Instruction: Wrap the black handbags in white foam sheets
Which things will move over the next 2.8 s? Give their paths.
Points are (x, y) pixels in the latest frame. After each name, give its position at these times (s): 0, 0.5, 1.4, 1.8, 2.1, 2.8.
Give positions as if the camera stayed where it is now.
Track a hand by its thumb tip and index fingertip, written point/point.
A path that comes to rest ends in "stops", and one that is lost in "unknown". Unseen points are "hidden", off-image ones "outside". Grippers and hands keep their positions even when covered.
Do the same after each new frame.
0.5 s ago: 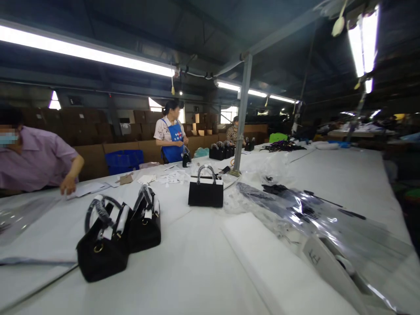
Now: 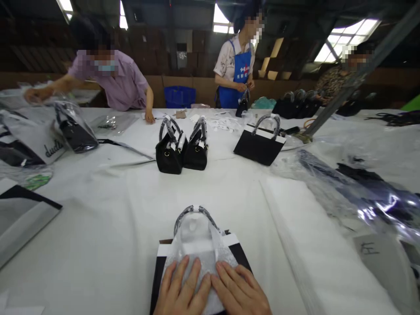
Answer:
black handbag: (200, 276) (200, 276) (202, 270) (201, 268) (201, 269) (206, 290)
white foam sheet: (197, 254) (198, 246) (197, 273) outside outside outside
left hand: (194, 290)/(208, 277) (205, 287)/(211, 281) outside/(207, 287) outside/(206, 285) outside/(206, 291) outside/(212, 305)
right hand: (229, 292)/(212, 278) (222, 294)/(212, 275) outside outside outside unknown

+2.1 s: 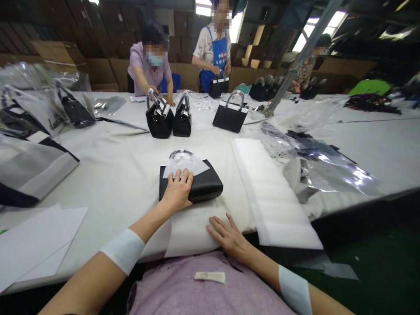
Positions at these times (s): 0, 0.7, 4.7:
white foam sheet: (196, 223) (197, 217) (187, 173)
foam-wrapped black handbag: (34, 169) (34, 169) (116, 108)
left hand: (191, 200)/(193, 173) (194, 207)/(196, 177) (133, 112)/(128, 106)
right hand: (223, 235)/(208, 227) (220, 220)/(209, 214) (195, 176)/(196, 175)

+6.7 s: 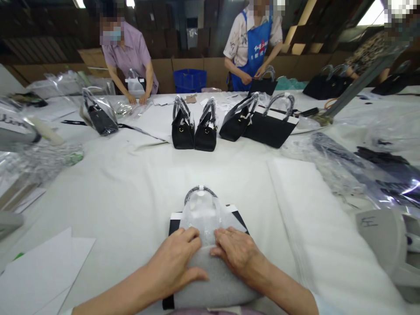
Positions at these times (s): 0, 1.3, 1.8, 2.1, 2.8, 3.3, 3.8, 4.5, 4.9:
white foam sheet: (210, 254) (210, 241) (213, 257) (210, 253) (216, 259) (212, 268) (212, 266) stops
left hand: (208, 275)/(198, 254) (203, 251)/(200, 253) (202, 255)/(198, 258) (202, 252)/(200, 255) (207, 259)/(211, 257) (219, 277)/(211, 266) (194, 269)/(189, 268) (198, 251)/(192, 257) (193, 267)/(191, 244)
right hand: (210, 250)/(213, 243) (226, 240)/(211, 226) (226, 245)/(204, 229) (215, 222)/(201, 218) (219, 239)/(204, 237) (216, 265)/(202, 244) (228, 262)/(217, 252) (221, 248)/(227, 252) (222, 246)/(226, 251)

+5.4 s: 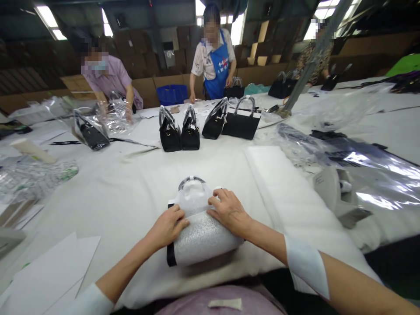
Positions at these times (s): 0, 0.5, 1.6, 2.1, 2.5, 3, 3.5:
piece of clear tape: hidden hidden hidden (367, 236) (373, 240) (276, 219) (208, 204)
left hand: (188, 218)/(182, 226) (211, 249)/(205, 215) unknown
right hand: (209, 208)/(210, 207) (205, 214)/(204, 213) (380, 200)/(376, 205) (369, 234)/(365, 240) (372, 237)/(376, 249) (284, 216)/(281, 218) (218, 206)/(215, 204)

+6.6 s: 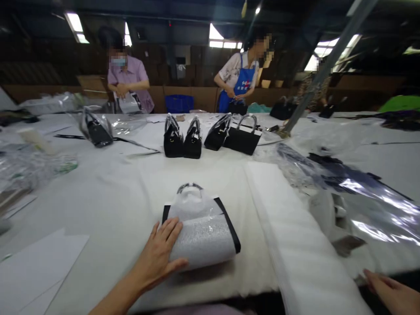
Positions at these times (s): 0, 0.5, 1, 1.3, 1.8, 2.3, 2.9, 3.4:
black handbag: (200, 229) (200, 229) (200, 229) (200, 229) (200, 229) (200, 234) (181, 222) (178, 220)
white foam sheet: (200, 229) (201, 234) (206, 236) (206, 235) (205, 235) (202, 234) (190, 214) (184, 219)
piece of clear tape: hidden (209, 239) (167, 219) (169, 215) (172, 214) hidden hidden hidden
left hand: (184, 256)/(184, 224) (176, 229)/(171, 208) (172, 226)/(168, 207) (174, 220)/(166, 203) (175, 221)/(163, 202) (176, 222)/(174, 220) (164, 247)/(166, 234) (152, 250)/(148, 234)

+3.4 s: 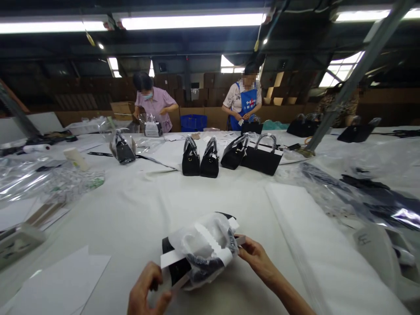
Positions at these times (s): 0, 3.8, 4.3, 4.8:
black handbag: (199, 249) (159, 159) stops
white foam sheet: (203, 247) (162, 156) stops
white foam sheet: (315, 245) (338, 265) (307, 235) (216, 254)
right hand: (236, 247)/(230, 242) (298, 239)/(309, 232) (308, 229)/(305, 233) (243, 231)/(244, 237)

